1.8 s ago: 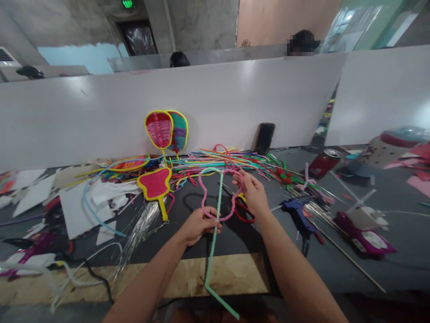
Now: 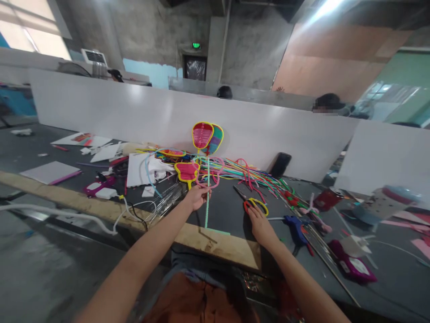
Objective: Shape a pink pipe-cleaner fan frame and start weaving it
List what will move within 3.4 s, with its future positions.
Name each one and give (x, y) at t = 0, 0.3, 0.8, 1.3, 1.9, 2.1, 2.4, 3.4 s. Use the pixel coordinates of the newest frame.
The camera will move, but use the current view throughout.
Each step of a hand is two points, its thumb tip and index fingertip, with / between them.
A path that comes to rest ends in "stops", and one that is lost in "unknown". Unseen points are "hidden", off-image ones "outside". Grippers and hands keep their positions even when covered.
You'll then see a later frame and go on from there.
pink pipe-cleaner fan frame with green stem: (208, 187) (212, 189) (224, 188) (219, 191) (218, 192) (217, 192) (218, 192) (219, 173)
left hand: (211, 188)/(209, 185) (215, 191)/(212, 189) (217, 177)/(217, 174) (213, 172)/(212, 173) (212, 173)/(212, 173) (212, 173)/(211, 173) (212, 172)/(212, 172) (224, 175)/(222, 177)
right hand: (255, 221)/(244, 208) (248, 203)/(243, 196) (220, 196)/(217, 200) (217, 199)/(214, 203) (216, 200)/(213, 205) (216, 201)/(213, 205) (215, 200)/(213, 205) (218, 198)/(216, 199)

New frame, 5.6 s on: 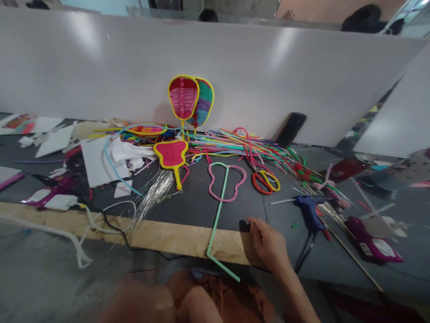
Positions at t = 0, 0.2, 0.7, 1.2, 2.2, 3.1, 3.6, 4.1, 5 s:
pink pipe-cleaner fan frame with green stem: (222, 198) (222, 198) (222, 198) (222, 199) (229, 174) stops
right hand: (253, 225)/(246, 219) (253, 225)/(246, 219) (254, 225)/(247, 219) (220, 208)/(223, 212) (232, 179)/(230, 181) stops

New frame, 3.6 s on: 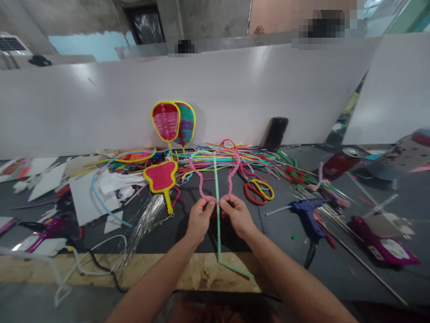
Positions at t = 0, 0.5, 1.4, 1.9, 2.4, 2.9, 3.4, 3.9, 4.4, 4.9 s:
right hand: (219, 200)/(221, 204) (218, 200)/(219, 204) (220, 198)/(220, 202) (218, 200)/(219, 206) (224, 196)/(222, 199) (226, 194)/(224, 199) (224, 195)/(223, 201) (226, 193)/(225, 198) (224, 198)/(222, 198) (221, 200)/(221, 203)

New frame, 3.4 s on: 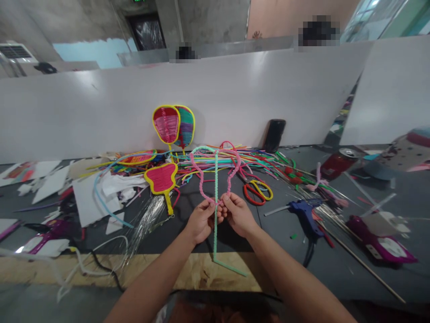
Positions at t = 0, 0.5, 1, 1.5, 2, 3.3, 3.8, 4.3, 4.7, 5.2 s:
pink pipe-cleaner fan frame with green stem: (216, 195) (217, 197) (217, 197) (216, 197) (215, 195) (203, 190) (202, 192) (209, 196) (216, 198) (215, 198)
left hand: (218, 202)/(218, 203) (219, 203)/(218, 202) (219, 203)/(217, 204) (218, 200)/(216, 207) (216, 200)/(217, 205) (206, 195)/(207, 199) (206, 195)/(207, 198) (214, 201)/(213, 202) (218, 202)/(220, 206) (219, 202)/(220, 209)
right hand: (223, 196)/(223, 201) (225, 194)/(224, 198) (223, 198)/(221, 199) (220, 200)/(220, 203) (233, 190)/(230, 192) (250, 232)/(244, 231) (296, 235)/(283, 228) (220, 197)/(219, 197) (222, 197)/(223, 201) (223, 195)/(222, 198)

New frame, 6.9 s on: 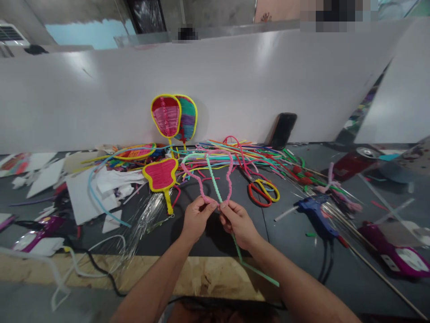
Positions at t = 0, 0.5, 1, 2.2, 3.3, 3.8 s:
left hand: (215, 203)/(216, 205) (213, 200)/(215, 199) (210, 198)/(209, 201) (223, 209)/(218, 208) (225, 207)/(220, 209) (227, 209)/(222, 211)
right hand: (221, 203)/(220, 210) (221, 203)/(219, 209) (218, 204)/(216, 211) (224, 201)/(225, 203) (233, 194)/(231, 197) (236, 192)/(236, 194)

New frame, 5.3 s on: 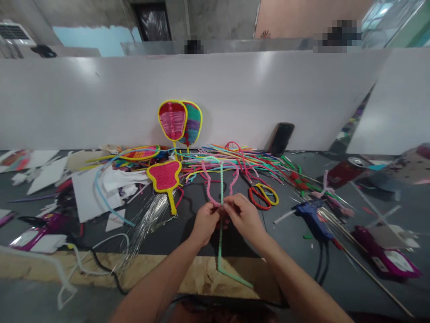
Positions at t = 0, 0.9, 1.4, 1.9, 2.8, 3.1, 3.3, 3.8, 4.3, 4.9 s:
pink pipe-cleaner fan frame with green stem: (222, 201) (209, 196) (219, 198) (217, 194) (219, 197) (219, 200) (218, 199) (214, 199) (208, 194) (206, 196)
left hand: (227, 207)/(224, 208) (214, 199)/(212, 201) (219, 203)/(221, 211) (211, 204)/(213, 196) (207, 195)/(208, 195) (208, 196)/(208, 196) (209, 197)/(206, 197) (207, 194)/(205, 196) (212, 197)/(211, 196) (207, 194)/(206, 194)
right hand: (226, 204)/(223, 202) (224, 198)/(224, 200) (221, 202)/(219, 204) (221, 207)/(219, 206) (221, 202)/(221, 209) (221, 203)/(219, 209) (219, 204)/(216, 209) (216, 206)/(214, 212) (218, 207)/(214, 200) (301, 182)/(300, 180)

